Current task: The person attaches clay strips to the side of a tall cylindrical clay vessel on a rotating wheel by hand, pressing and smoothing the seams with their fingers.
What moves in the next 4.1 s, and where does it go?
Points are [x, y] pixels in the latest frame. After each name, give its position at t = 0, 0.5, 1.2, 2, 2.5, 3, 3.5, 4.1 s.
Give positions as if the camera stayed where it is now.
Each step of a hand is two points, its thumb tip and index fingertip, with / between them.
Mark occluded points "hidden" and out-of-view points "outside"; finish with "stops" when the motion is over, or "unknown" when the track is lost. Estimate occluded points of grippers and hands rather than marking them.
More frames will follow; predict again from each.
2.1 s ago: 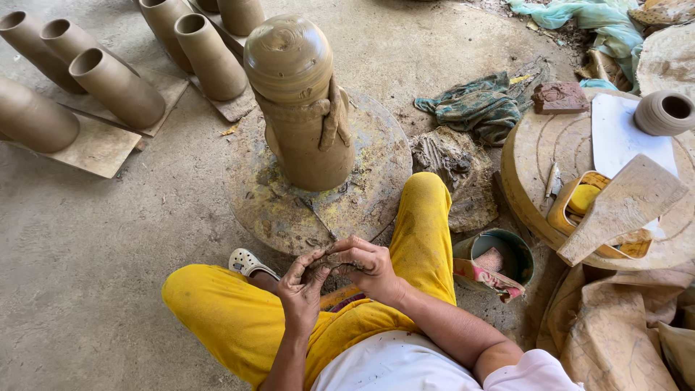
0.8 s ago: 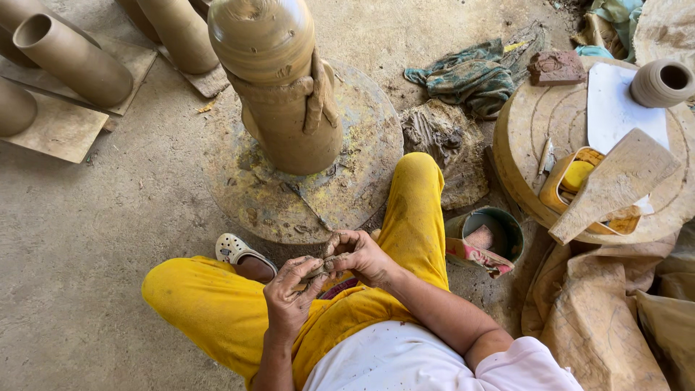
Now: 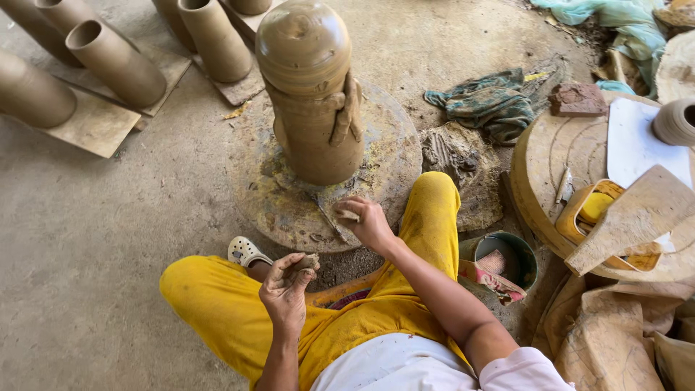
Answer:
tapered clay piece: [306, 263] [320, 262] [326, 262] [331, 260] [362, 171] [338, 95] [335, 86] [332, 82]
left hand: [310, 270]/[299, 253] [324, 276]/[305, 253] [326, 275]/[316, 256] [337, 271]/[326, 254] [308, 245]/[284, 251] [315, 245]/[267, 238] [318, 250]/[277, 225] [321, 250]/[279, 226]
right hand: [339, 218]/[334, 206] [333, 261]/[333, 250] [336, 265]/[335, 251] [340, 260]/[333, 251] [369, 180]/[373, 169] [340, 104]/[348, 92] [342, 100]/[342, 89] [331, 102]/[341, 75]

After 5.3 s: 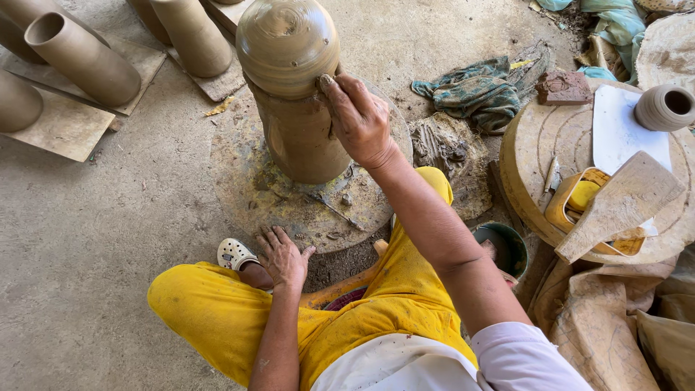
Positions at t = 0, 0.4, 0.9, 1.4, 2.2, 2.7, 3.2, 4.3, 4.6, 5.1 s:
tapered clay piece: [325, 84] [321, 80] [322, 82] [325, 80] [308, 95] stops
left hand: [316, 249]/[274, 226] [316, 248]/[274, 227] [316, 249]/[274, 226] [315, 249]/[274, 226] [274, 234]/[261, 237] [275, 168]/[270, 161] [310, 118]/[288, 102] stops
right hand: [328, 91]/[326, 74] [313, 104]/[324, 68] [329, 98]/[319, 84] [324, 91]/[324, 75] [352, 132]/[358, 127] [352, 125]/[374, 88] [348, 126]/[371, 88] [306, 105]/[361, 42] [307, 99]/[364, 45] [307, 92]/[368, 36]

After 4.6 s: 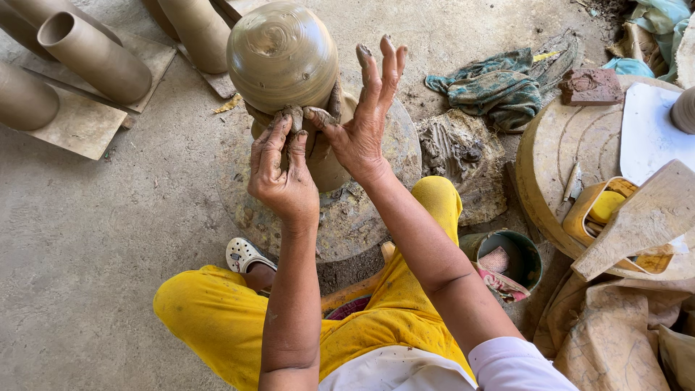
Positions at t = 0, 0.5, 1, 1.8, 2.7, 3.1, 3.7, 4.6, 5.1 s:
tapered clay piece: [294, 117] [294, 117] [295, 118] [297, 118] [318, 106] [338, 97] [346, 88] stops
left hand: [301, 134]/[286, 118] [301, 133]/[284, 119] [304, 133]/[264, 114] [301, 143]/[263, 121] [264, 232]/[256, 241] [250, 225]/[235, 233] [274, 238]/[257, 246] stops
right hand: [302, 112]/[362, 55] [300, 107]/[364, 48] [293, 104]/[351, 43] [309, 110]/[377, 55] [322, 137]/[335, 104] [342, 106]/[348, 86] [340, 87]/[345, 72] [344, 74]/[349, 74] [349, 92]/[351, 68]

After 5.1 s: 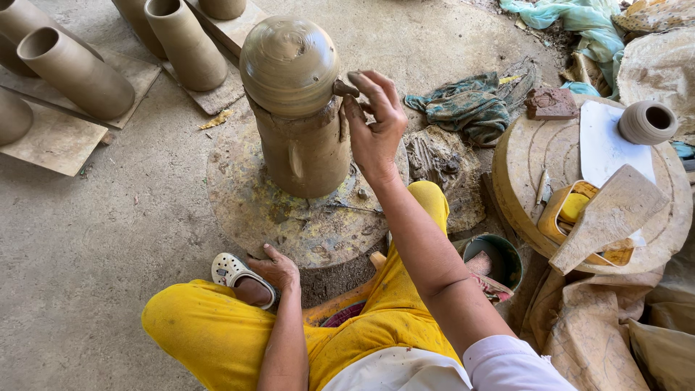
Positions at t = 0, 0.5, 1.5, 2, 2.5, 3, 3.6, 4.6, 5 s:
tapered clay piece: [344, 88] [342, 87] [345, 91] [346, 91] [345, 91] [345, 91] [343, 91] [330, 103] [323, 110]
left hand: [265, 244]/[248, 253] [265, 245]/[246, 253] [266, 244]/[247, 253] [265, 245]/[250, 254] [264, 244]/[246, 252] [264, 244]/[247, 253] [262, 243]/[243, 250] [241, 233]/[220, 242] [257, 238]/[228, 247]
right hand: [346, 96]/[349, 74] [346, 97]/[346, 79] [328, 136]/[335, 103] [320, 134]/[339, 92] [325, 144]/[346, 104] [314, 142]/[340, 103] [350, 101]/[356, 83] [333, 119]/[340, 99] [339, 118]/[346, 112]

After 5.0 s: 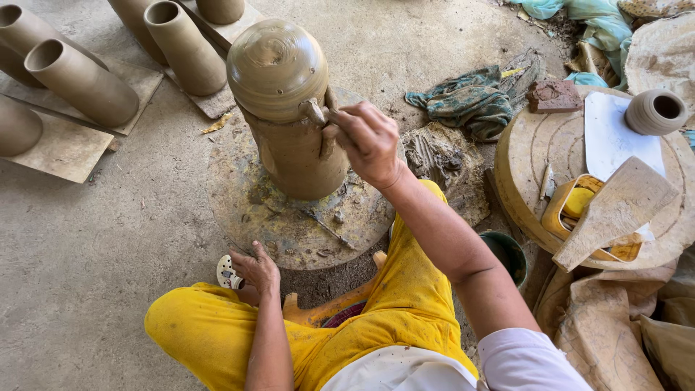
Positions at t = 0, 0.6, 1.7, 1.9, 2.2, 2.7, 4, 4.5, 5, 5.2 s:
tapered clay piece: [315, 111] [301, 117] [315, 109] [320, 109] [323, 101] [332, 93] [339, 77] stops
right hand: [331, 118]/[337, 112] [304, 106]/[354, 39] [305, 145]/[325, 97] [303, 136]/[322, 91] [307, 134]/[323, 87] [310, 145]/[325, 88] [328, 127]/[347, 90] [320, 128]/[342, 87] [312, 129]/[333, 90] [317, 131]/[336, 89]

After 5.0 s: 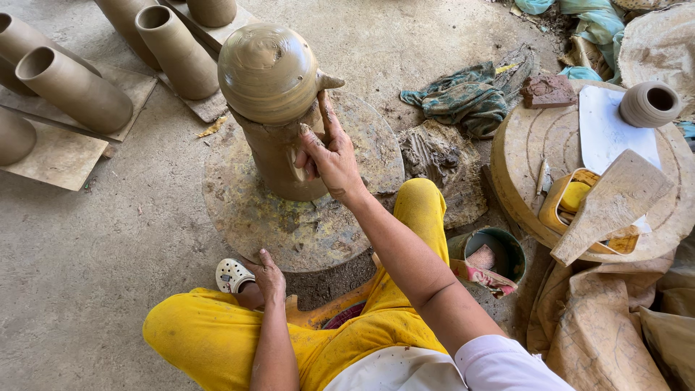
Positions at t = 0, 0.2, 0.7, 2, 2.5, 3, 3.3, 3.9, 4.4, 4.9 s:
right hand: [305, 133]/[326, 94] [311, 135]/[329, 92] [305, 137]/[327, 93] [336, 86]/[333, 78] [337, 87]/[334, 78] [327, 89]/[323, 73] [336, 97]/[346, 66] [352, 85]/[354, 76] [352, 91]/[356, 76] [333, 92]/[324, 69]

